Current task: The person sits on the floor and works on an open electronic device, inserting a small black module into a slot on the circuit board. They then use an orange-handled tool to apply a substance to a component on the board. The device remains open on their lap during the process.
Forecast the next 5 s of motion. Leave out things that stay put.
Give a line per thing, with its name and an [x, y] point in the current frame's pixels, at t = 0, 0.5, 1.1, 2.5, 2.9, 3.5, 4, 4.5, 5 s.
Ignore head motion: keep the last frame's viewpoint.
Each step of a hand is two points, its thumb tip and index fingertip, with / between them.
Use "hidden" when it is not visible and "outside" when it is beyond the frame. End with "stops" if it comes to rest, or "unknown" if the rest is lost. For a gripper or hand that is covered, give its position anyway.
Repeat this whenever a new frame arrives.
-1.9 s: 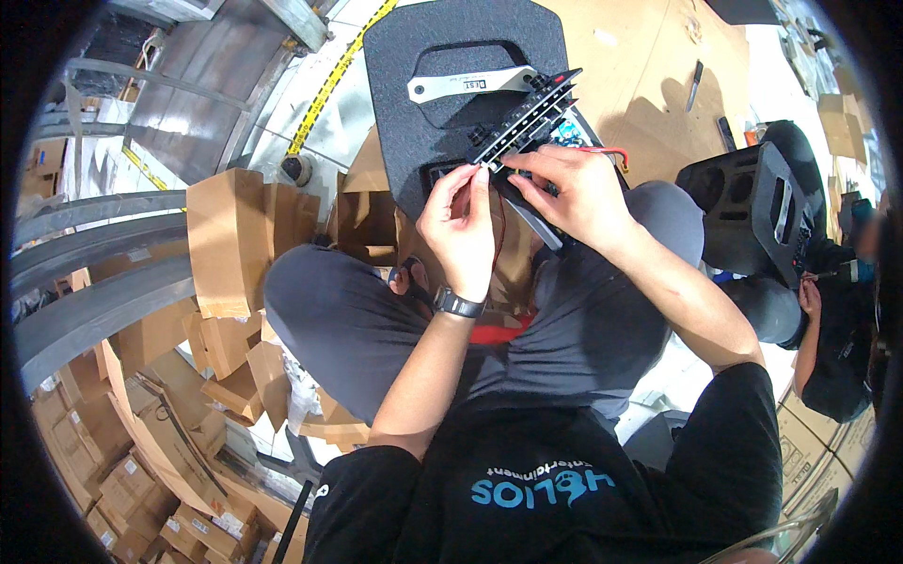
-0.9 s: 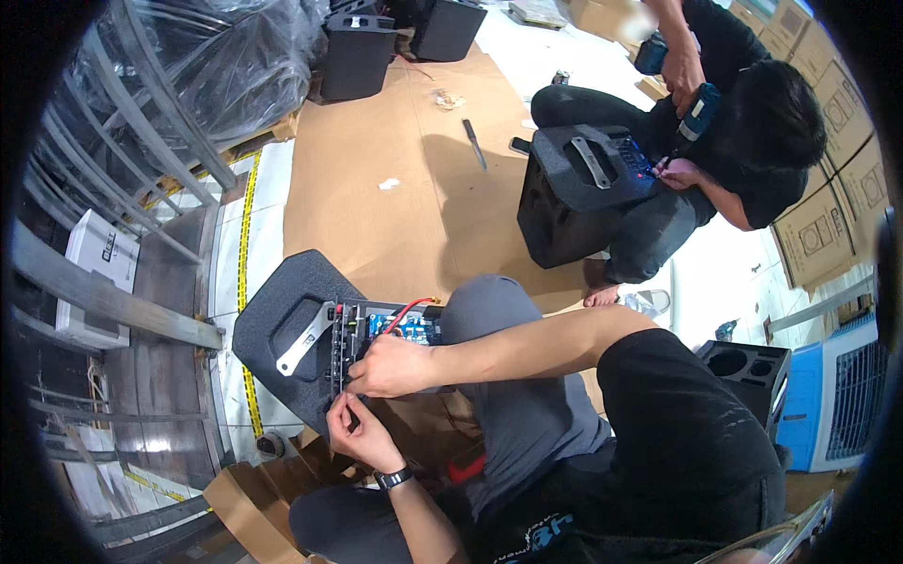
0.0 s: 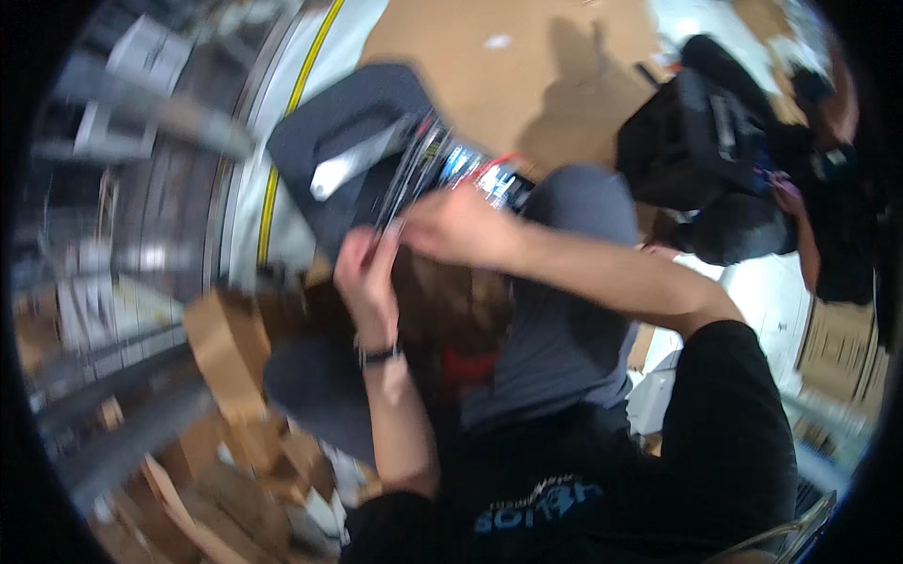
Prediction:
amplifier module with black control panel and blue circuit board: [446, 169] [438, 164] [418, 173] [439, 164] stops
left hand: [386, 233]/[374, 232] [393, 217]/[364, 215] [364, 228]/[349, 228] [406, 222]/[401, 215] [401, 218]/[394, 215] [405, 217]/[394, 216] [401, 218]/[388, 219] [399, 219]/[386, 218] [401, 216]/[387, 211]
right hand: [407, 240]/[408, 231] [410, 225]/[404, 211] [389, 238]/[390, 224] [420, 222]/[420, 207] [418, 217]/[415, 204] [419, 221]/[414, 206] stops

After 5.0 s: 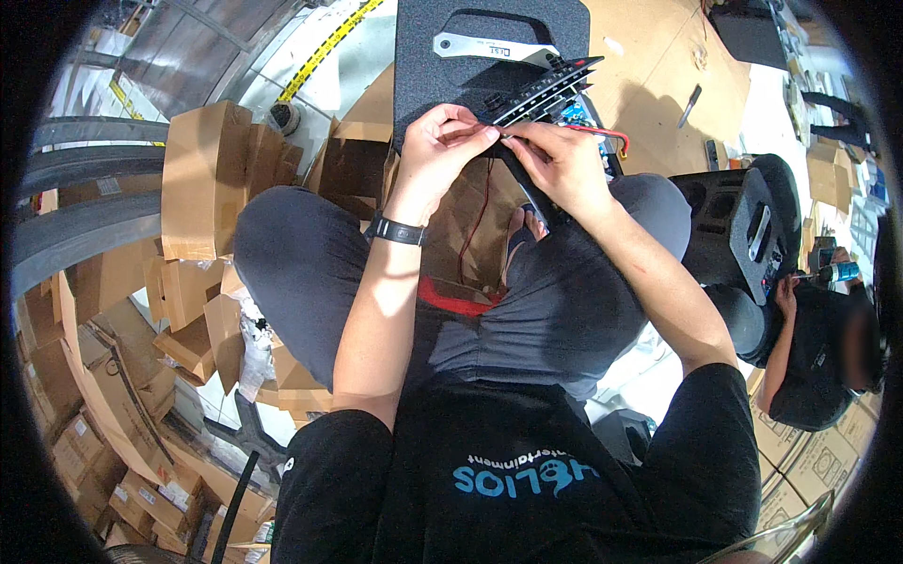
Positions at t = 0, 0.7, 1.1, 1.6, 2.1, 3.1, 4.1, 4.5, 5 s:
amplifier module with black control panel and blue circuit board: [560, 110] [561, 108] [559, 109] [530, 108] [500, 86] [527, 106] [552, 119] stops
left hand: [492, 133]/[479, 120] [492, 131]/[468, 111] [490, 133]/[468, 110] [460, 132]/[443, 110] [429, 100]/[417, 96] [452, 135]/[433, 119] [502, 147]/[480, 128] [502, 149]/[477, 126] [493, 141]/[475, 127]
right hand: [508, 144]/[506, 132] [510, 145]/[513, 131] [507, 147]/[510, 136] [489, 153]/[493, 149] [446, 117]/[448, 107] [476, 150]/[478, 141] [521, 155]/[522, 146] [520, 159]/[525, 147] [509, 152]/[522, 139]

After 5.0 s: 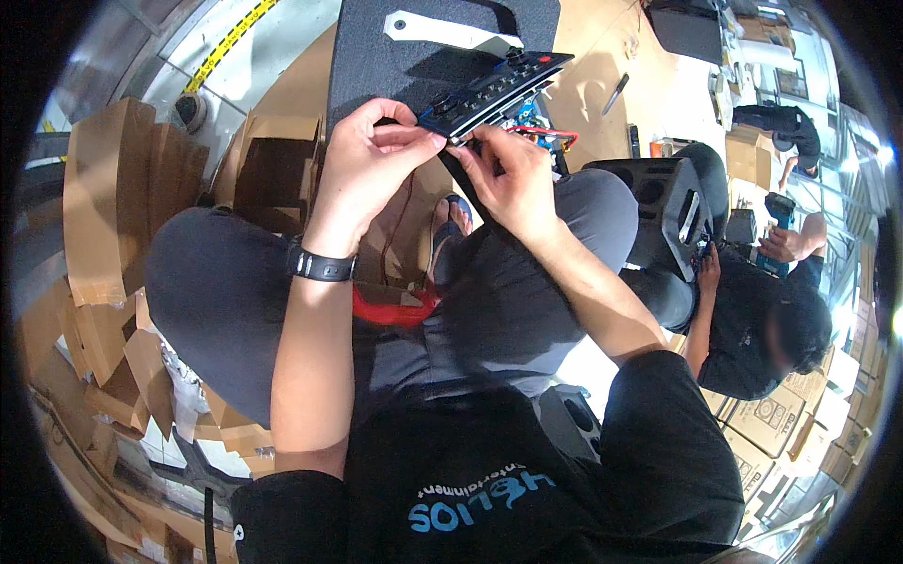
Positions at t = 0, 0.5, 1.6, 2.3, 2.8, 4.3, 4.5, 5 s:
right hand: [453, 152]/[469, 138] [459, 152]/[471, 140] [457, 153]/[466, 137] [448, 152]/[457, 140] stops

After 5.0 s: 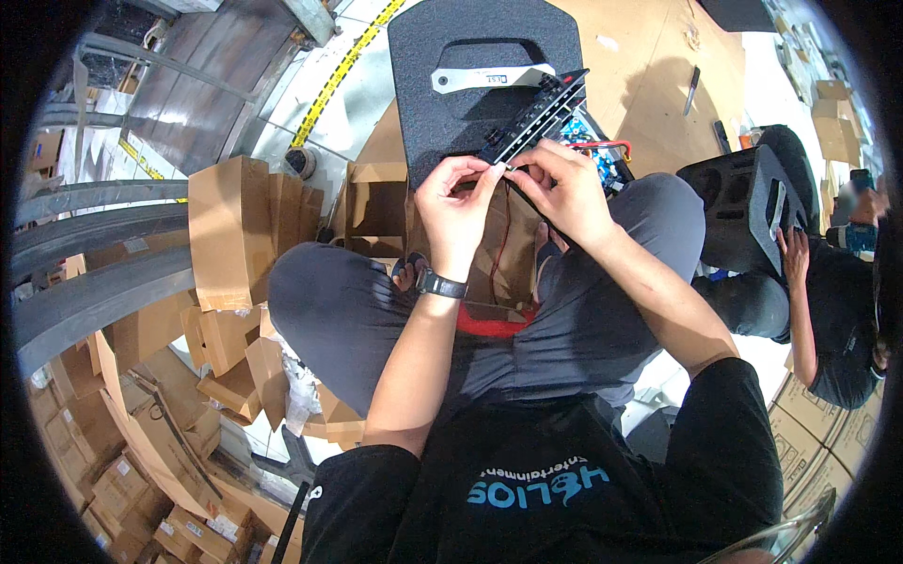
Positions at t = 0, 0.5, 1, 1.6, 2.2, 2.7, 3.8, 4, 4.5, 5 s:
amplifier module with black control panel and blue circuit board: [559, 133] [558, 133] [559, 133] [559, 134] [557, 130] [561, 135] [545, 149] stops
right hand: [511, 178]/[517, 165] [511, 178]/[514, 165] [512, 179]/[513, 163] [513, 178]/[512, 165] [514, 173]/[517, 161] [525, 167]/[543, 88] [503, 165]/[530, 66] [504, 167]/[530, 66] [503, 168]/[567, 57] [501, 173]/[572, 60]

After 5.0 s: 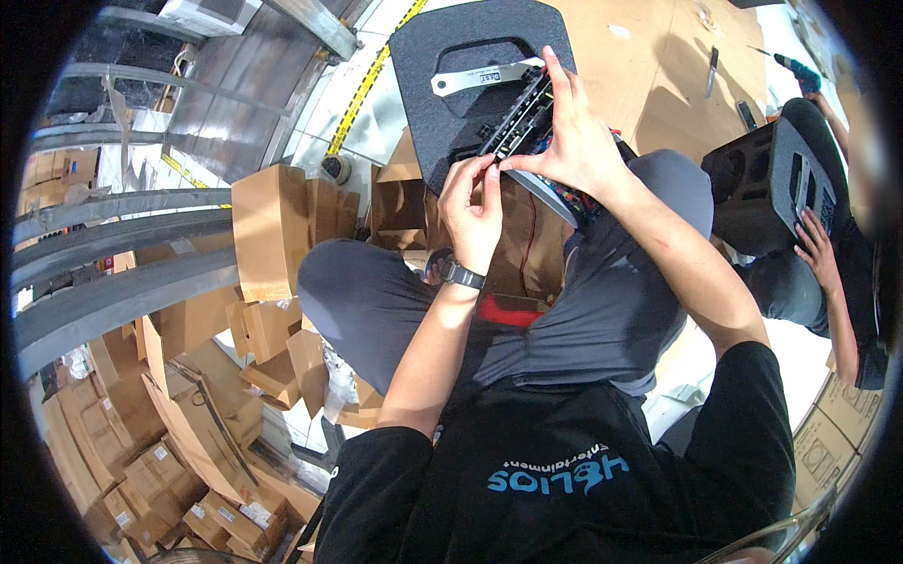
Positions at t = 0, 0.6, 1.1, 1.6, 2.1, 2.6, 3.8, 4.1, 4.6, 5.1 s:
amplifier module with black control panel and blue circuit board: [543, 135] [548, 131] [547, 130] [548, 133] [547, 134] [551, 134] [486, 119] [520, 126] [531, 134] [527, 132]
left hand: [492, 169]/[490, 159] [494, 168]/[496, 155] [501, 169]/[499, 153] [502, 165]/[496, 153] [495, 162]/[492, 153] [506, 158]/[497, 147] [436, 135]/[419, 123] [443, 151]/[436, 147] [461, 158]/[412, 115] [472, 160]/[444, 132]
right hand: [506, 164]/[555, 49] [512, 163]/[552, 50] [514, 161]/[556, 46] [529, 116]/[570, 39] [528, 107]/[550, 54] [536, 102]/[564, 72] [463, 83]/[509, 63] [612, 118]/[587, 85] [593, 240]/[596, 242] [653, 205]/[655, 201]

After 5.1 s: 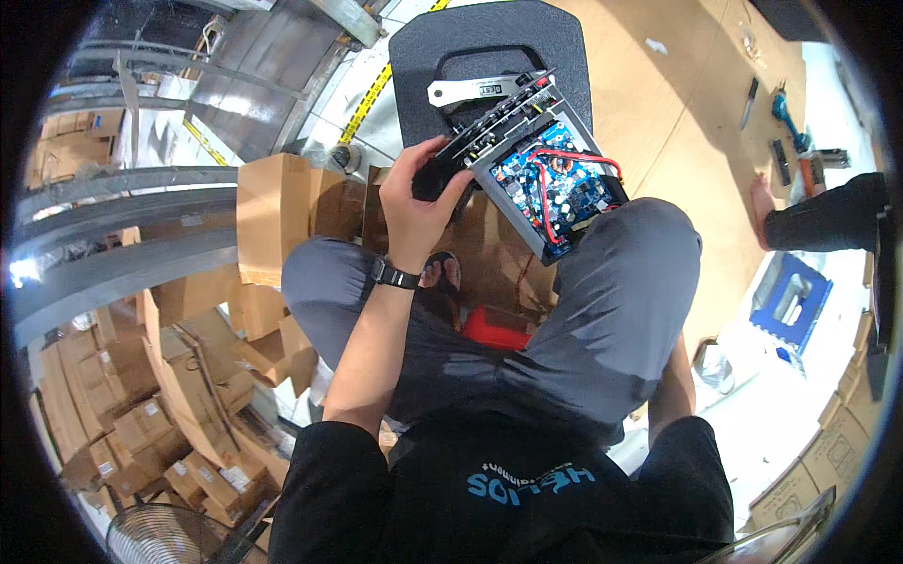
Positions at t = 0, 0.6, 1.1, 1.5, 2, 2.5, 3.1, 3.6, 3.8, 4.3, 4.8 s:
amplifier module with black control panel and blue circuit board: [525, 152] [531, 149] [530, 149] [527, 151] [527, 151] [543, 158] stops
orange glue tube: hidden [496, 283] [465, 231] [450, 226] [430, 209] stops
left hand: [467, 173]/[441, 141] [471, 165]/[465, 144] [481, 168]/[470, 167] [490, 199]/[487, 185] [497, 194]/[487, 171] stops
right hand: [666, 234]/[668, 231] [524, 257]/[533, 229] [495, 207]/[506, 205] [500, 199]/[508, 195] [514, 212]/[522, 198] [519, 84]/[553, 29] [524, 76]/[552, 24] [521, 75]/[551, 24] [520, 78]/[551, 28] [518, 79]/[548, 32] [513, 79]/[541, 30]

